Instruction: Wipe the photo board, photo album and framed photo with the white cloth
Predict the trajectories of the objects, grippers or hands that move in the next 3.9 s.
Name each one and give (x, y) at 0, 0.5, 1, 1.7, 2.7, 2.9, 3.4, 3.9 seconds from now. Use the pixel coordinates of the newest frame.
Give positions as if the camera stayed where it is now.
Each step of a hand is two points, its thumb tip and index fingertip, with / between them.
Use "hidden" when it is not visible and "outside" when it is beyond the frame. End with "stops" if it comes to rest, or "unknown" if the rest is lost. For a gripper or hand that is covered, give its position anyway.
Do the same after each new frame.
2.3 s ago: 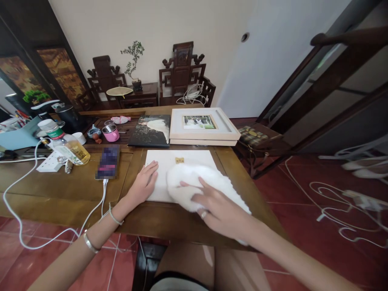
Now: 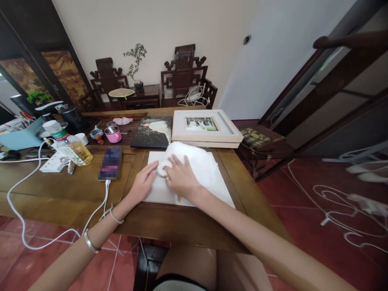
white cloth: (189, 163) (190, 190) (166, 157) (225, 167) (217, 160) (225, 187) (216, 172) (224, 188)
right hand: (167, 177)/(163, 171) (188, 218)/(178, 222) (159, 153)/(155, 158) (221, 174)/(223, 180) (210, 164)/(211, 169) (226, 201)/(220, 207) (213, 179)/(206, 180) (217, 204)/(208, 207)

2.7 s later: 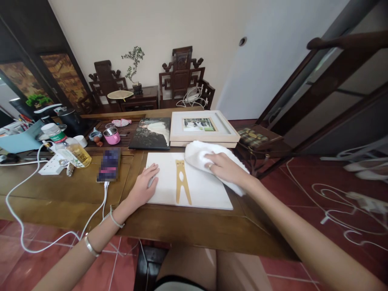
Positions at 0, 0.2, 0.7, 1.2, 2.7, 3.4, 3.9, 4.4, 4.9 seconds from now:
white cloth: (214, 161) (223, 187) (214, 172) (222, 188) hidden (199, 202) (189, 161) (194, 188) (176, 182)
left hand: (158, 177)/(163, 170) (158, 178)/(162, 170) (158, 178)/(163, 170) (158, 178)/(163, 170) (157, 178)/(162, 170) (156, 178)/(163, 170) (157, 178)/(163, 170) (157, 178)/(162, 170) (151, 170)/(152, 157)
right hand: (208, 164)/(209, 169) (224, 201)/(218, 208) (211, 179)/(204, 181) (215, 204)/(206, 208) unknown

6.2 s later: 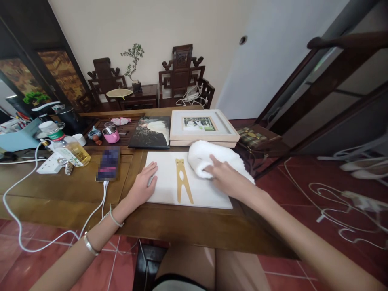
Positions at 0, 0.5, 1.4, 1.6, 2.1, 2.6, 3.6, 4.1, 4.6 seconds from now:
white cloth: (217, 162) (278, 128) (217, 172) (210, 156) (233, 206) (209, 157) (203, 186) (192, 163) (193, 195)
right hand: (222, 180)/(203, 176) (266, 166)/(247, 170) (227, 196)/(204, 195) (215, 170)/(197, 169) (249, 241)/(219, 239) (213, 174)/(195, 172) (198, 210)/(183, 206) (185, 178)/(172, 175) (188, 222)/(175, 223)

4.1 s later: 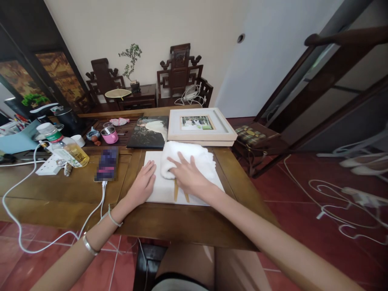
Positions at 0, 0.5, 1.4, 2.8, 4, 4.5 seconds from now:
white cloth: (189, 162) (190, 194) (186, 180) (189, 153) (221, 185) (206, 159)
right hand: (183, 177)/(170, 175) (186, 221)/(173, 222) (187, 203)/(172, 201) (182, 159)/(172, 159) (229, 212)/(209, 210) (209, 174)/(193, 172)

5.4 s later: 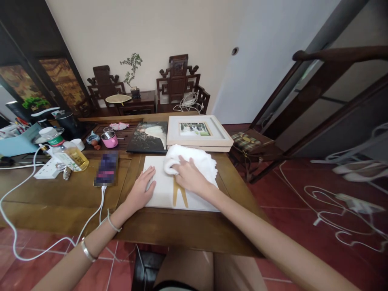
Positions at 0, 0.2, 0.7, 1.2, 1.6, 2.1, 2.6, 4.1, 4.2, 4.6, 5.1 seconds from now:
white cloth: (190, 163) (194, 183) (184, 169) (180, 170) (186, 159) (215, 176) (196, 173) hidden (233, 170) (229, 197) (218, 199)
white photo board with couple portrait: (182, 184) (182, 184) (182, 184) (182, 184) (182, 184) (181, 183) (175, 177) (153, 208) (145, 206) (142, 198) (139, 188)
left hand: (156, 182)/(158, 170) (155, 182)/(159, 170) (151, 176)/(156, 167) (154, 177)/(155, 167) (154, 181)/(152, 166) (153, 178)/(146, 170) (147, 166)/(137, 151) (130, 232)/(135, 215) (128, 225)/(131, 209) (129, 219)/(128, 202) (128, 200)/(128, 187)
right hand: (181, 176)/(172, 173) (177, 203)/(168, 198) (170, 188)/(163, 182) (172, 188)/(162, 185) (180, 169)/(171, 170) (219, 201)/(206, 201) (209, 202)/(194, 200) unknown

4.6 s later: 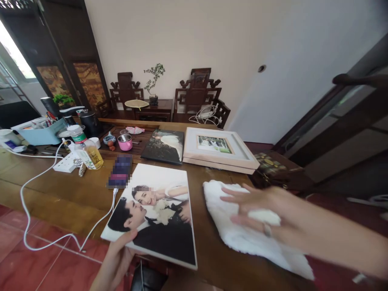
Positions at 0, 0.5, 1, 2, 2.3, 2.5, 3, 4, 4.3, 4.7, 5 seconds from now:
white cloth: (252, 226) (238, 225) (238, 225) (238, 225) (238, 225) (238, 225) (238, 225) (242, 218) (248, 217) (256, 222) (259, 225)
white photo board with couple portrait: (156, 209) (155, 200) (152, 181) (163, 151) (163, 154) (162, 155) (165, 153) (175, 147) stops
dark photo board with bride portrait: (164, 146) (164, 144) (162, 137) (163, 134) (164, 138) (164, 140) (165, 140) (153, 132) (161, 164) (170, 217) (167, 218)
left hand: (139, 228)/(139, 209) (140, 208)/(140, 193) (142, 195)/(135, 184) (159, 159)/(156, 158) (159, 158)/(159, 157) (160, 158)/(161, 158) (159, 149)/(159, 148) (134, 148)/(134, 144) (124, 184)/(121, 182) (135, 237)/(132, 213) (135, 247)/(130, 220)
right hand: (230, 216)/(230, 220) (165, 163)/(163, 157) (167, 145)/(161, 141) (172, 140)/(162, 134) (169, 145)/(161, 139) (170, 147)/(161, 141) (169, 155)/(161, 148) (255, 210)/(238, 189) (262, 194)/(255, 199) (274, 206)/(272, 195) (289, 228)/(290, 202)

